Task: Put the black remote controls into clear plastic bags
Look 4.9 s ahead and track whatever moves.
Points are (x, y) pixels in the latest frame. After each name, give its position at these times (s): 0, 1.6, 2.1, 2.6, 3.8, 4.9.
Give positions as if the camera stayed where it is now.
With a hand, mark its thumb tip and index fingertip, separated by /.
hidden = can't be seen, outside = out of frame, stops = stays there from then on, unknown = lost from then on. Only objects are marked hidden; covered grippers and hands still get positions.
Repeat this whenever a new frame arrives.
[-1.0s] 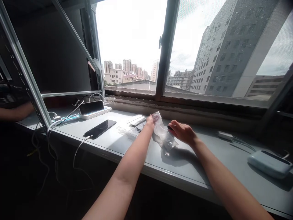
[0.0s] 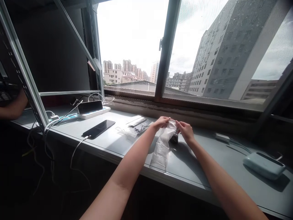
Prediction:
clear plastic bag: (163, 144) (190, 127) (187, 129) (183, 130) (168, 125) (162, 138)
left hand: (173, 117)/(174, 122) (178, 137)/(182, 134) (176, 139)/(182, 134) (183, 133)/(185, 132) (174, 124)/(173, 121) (168, 131)/(168, 127)
right hand: (176, 119)/(176, 128) (211, 122)/(207, 121) (216, 126)/(207, 123) (189, 118)/(188, 116) (197, 125)/(192, 123) (172, 130)/(173, 124)

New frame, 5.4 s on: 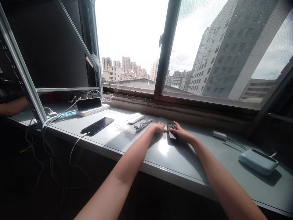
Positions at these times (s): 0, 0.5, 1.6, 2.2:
left hand: (168, 131)/(166, 125) (168, 131)/(165, 125) (152, 122)/(150, 120) (151, 123)/(150, 120)

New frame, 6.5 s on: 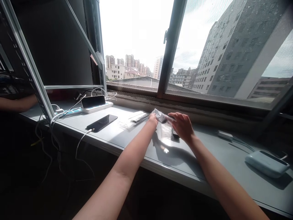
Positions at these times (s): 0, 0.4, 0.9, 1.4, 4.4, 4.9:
long black remote control: (163, 117) (167, 117) (167, 119) (166, 118) (185, 112) (200, 117)
clear plastic bag: (161, 116) (165, 116) (164, 118) (164, 115) hidden (160, 127)
left hand: (155, 113)/(159, 110) (162, 114)/(167, 113) stops
right hand: (170, 120)/(164, 117) (172, 120)/(166, 116) (168, 121)/(166, 122) (170, 121)/(167, 122) (203, 105)/(197, 106) (222, 116)/(216, 116)

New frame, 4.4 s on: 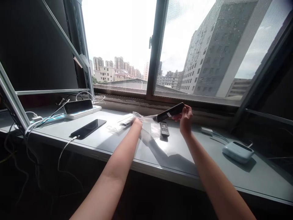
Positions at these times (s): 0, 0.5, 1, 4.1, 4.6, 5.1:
long black remote control: (171, 112) (186, 117) (180, 123) (173, 129) hidden hidden
slim black remote control: (128, 122) (128, 122) (128, 122) hidden (152, 117) (153, 119)
clear plastic bag: (125, 123) (125, 123) (125, 123) hidden (152, 116) (153, 119)
right hand: (185, 105)/(181, 107) (203, 114)/(199, 114) (190, 116)/(183, 119) (174, 123)/(172, 121) (164, 120)/(159, 117) (160, 119)/(159, 120)

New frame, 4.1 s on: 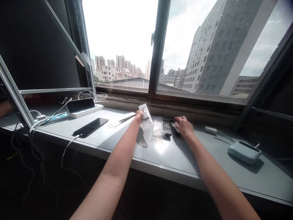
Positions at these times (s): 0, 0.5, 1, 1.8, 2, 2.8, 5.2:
slim black remote control: hidden (154, 115) (156, 117) (158, 116) (159, 115) (161, 114) (155, 113)
right hand: (176, 122)/(174, 119) (166, 118)/(161, 116) (162, 118)/(161, 119) (167, 116)/(163, 117) (171, 116)/(164, 117) (170, 116)/(165, 115) (164, 120)/(162, 120)

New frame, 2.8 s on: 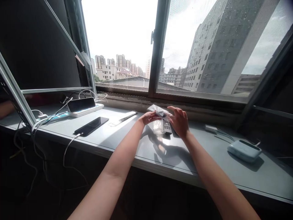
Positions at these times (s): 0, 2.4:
slim black remote control: (161, 113) (155, 112)
right hand: (170, 115)/(165, 114) (165, 119)/(162, 119)

